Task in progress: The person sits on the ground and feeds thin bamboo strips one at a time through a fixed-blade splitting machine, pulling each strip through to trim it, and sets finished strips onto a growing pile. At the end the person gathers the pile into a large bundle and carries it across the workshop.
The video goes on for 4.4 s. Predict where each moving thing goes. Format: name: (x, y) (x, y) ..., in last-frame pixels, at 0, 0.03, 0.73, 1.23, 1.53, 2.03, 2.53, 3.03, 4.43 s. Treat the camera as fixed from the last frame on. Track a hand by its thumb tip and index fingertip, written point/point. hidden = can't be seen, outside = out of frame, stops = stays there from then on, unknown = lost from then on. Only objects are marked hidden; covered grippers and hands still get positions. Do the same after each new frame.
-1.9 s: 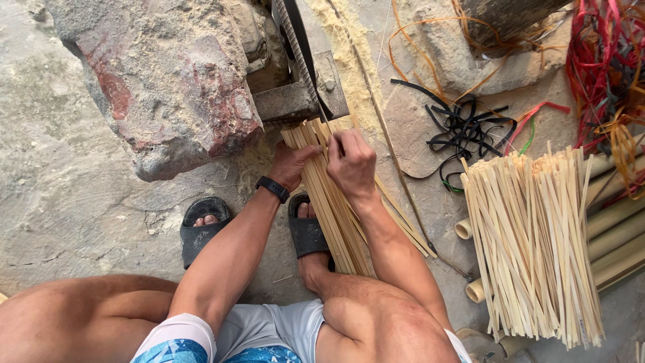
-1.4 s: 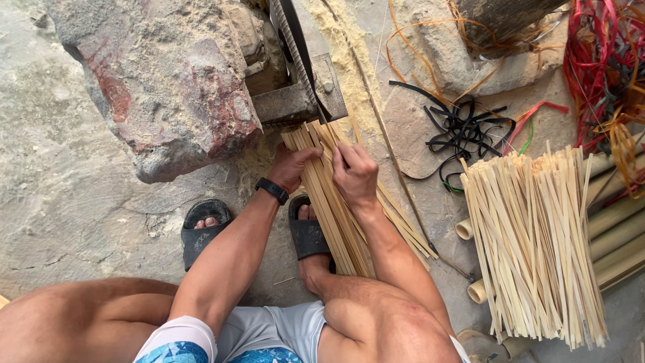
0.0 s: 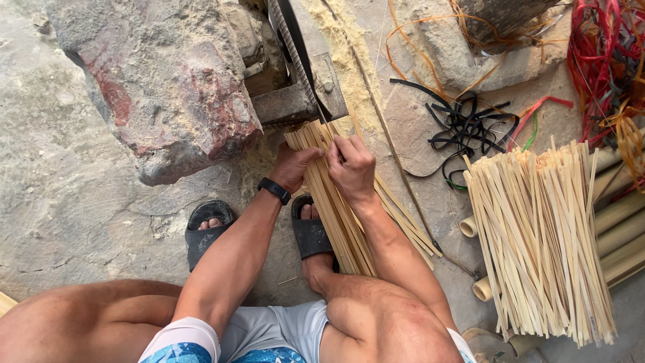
single bamboo strip: (336, 148) (334, 144) (333, 144) (339, 154) (340, 152) (348, 161) hidden hidden hidden
right hand: (333, 146)/(333, 141) (330, 141)/(330, 136) (328, 135)/(328, 131) (340, 156)/(339, 152) (336, 149)/(337, 145) (346, 154)/(345, 151) (350, 168)/(356, 157) (328, 135)/(327, 131) (336, 174)/(338, 169)

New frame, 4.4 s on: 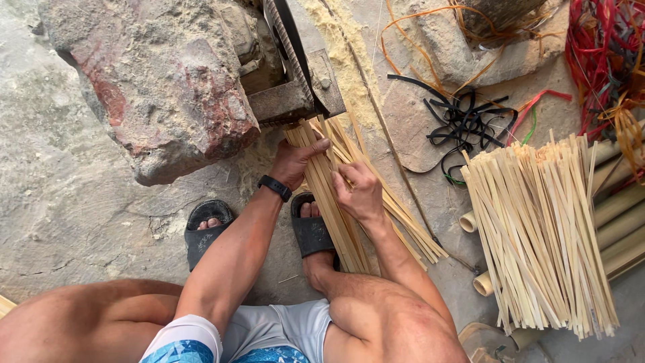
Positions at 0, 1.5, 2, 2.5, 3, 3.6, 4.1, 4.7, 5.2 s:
single bamboo strip: hidden hidden (335, 141) (334, 141) (346, 159) hidden hidden hidden hidden
single bamboo strip: hidden hidden hidden hidden hidden (336, 145) (334, 138) (347, 159) hidden
right hand: (335, 172)/(337, 167) (347, 175)/(354, 162) (331, 139)/(331, 137) (333, 140)/(332, 140) (346, 159)/(345, 151) (335, 142)/(335, 147) (334, 138)/(333, 140) (348, 162)/(347, 156) (350, 167)/(354, 159)

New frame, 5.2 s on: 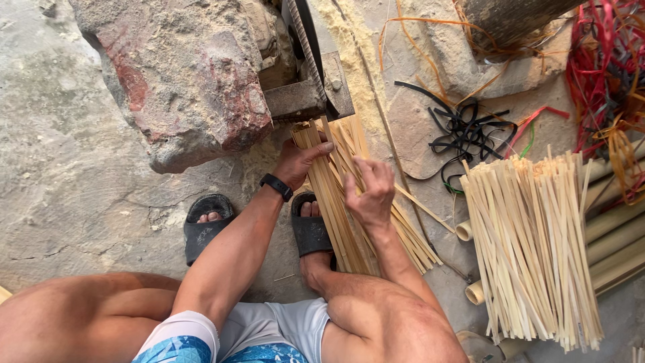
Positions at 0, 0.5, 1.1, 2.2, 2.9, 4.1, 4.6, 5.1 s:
single bamboo strip: hidden (341, 143) (346, 162) (338, 144) (337, 142) hidden hidden hidden
single bamboo strip: hidden hidden hidden hidden hidden hidden (338, 166) (336, 142)
right hand: (352, 169)/(357, 162) (341, 141)/(339, 138) (348, 167)/(346, 162) (336, 135)/(336, 137) (334, 136)/(333, 135) (338, 175)/(339, 171) (340, 172)/(341, 165) (334, 133)/(334, 132)

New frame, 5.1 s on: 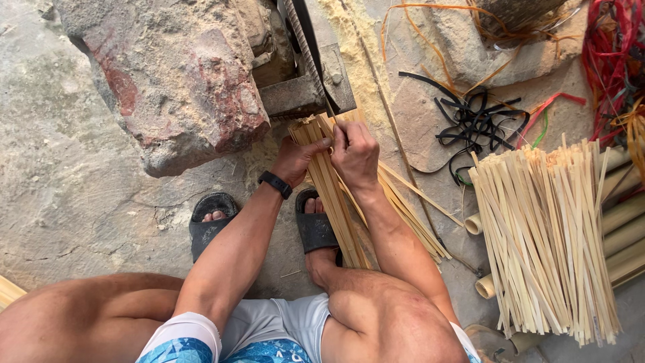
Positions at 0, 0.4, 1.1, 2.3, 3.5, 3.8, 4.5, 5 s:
single bamboo strip: (340, 136) (354, 158) (351, 154) hidden hidden hidden hidden hidden
right hand: (337, 127)/(337, 126) (353, 156)/(351, 152) (350, 154)/(349, 151) (358, 158)/(358, 155) (353, 149)/(352, 155) (350, 151)/(348, 150) (350, 161)/(348, 154) (356, 161)/(364, 151)

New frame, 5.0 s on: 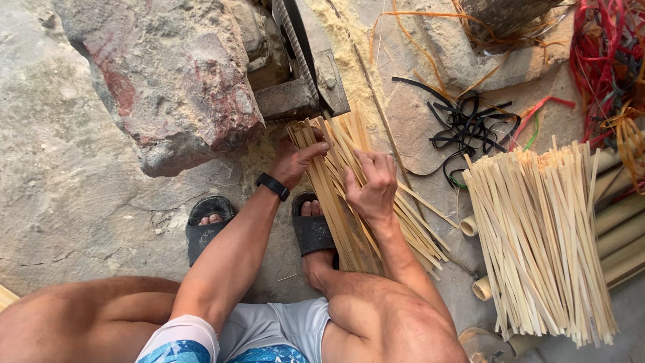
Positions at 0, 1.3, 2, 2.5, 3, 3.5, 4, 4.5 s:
single bamboo strip: hidden hidden hidden hidden (333, 135) (343, 146) (345, 165) hidden
right hand: (352, 165)/(359, 155) (345, 171)/(342, 165) (345, 167)/(345, 167) (347, 155)/(348, 152) (330, 130)/(330, 124) (342, 143)/(342, 146) (345, 167)/(342, 167) (348, 163)/(352, 151)

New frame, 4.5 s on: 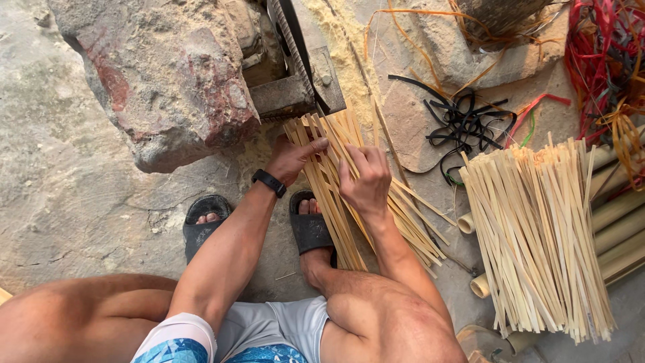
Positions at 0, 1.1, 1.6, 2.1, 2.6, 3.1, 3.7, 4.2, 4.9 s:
single bamboo strip: hidden hidden (333, 163) (328, 134) (340, 151) hidden hidden hidden hidden
left hand: (324, 143)/(322, 136) (322, 142)/(322, 137) (326, 145)/(324, 141) (322, 139)/(321, 142) (327, 143)/(327, 135) (329, 141)/(328, 136) (316, 150)/(318, 139) (308, 149)/(311, 143) (317, 144)/(317, 137)
right hand: (345, 160)/(350, 149) (328, 126)/(328, 130) (335, 167)/(335, 160) (326, 127)/(327, 129) (340, 153)/(339, 151) (337, 173)/(343, 161) (334, 141)/(332, 144) (329, 171)/(338, 171) (329, 135)/(330, 128)

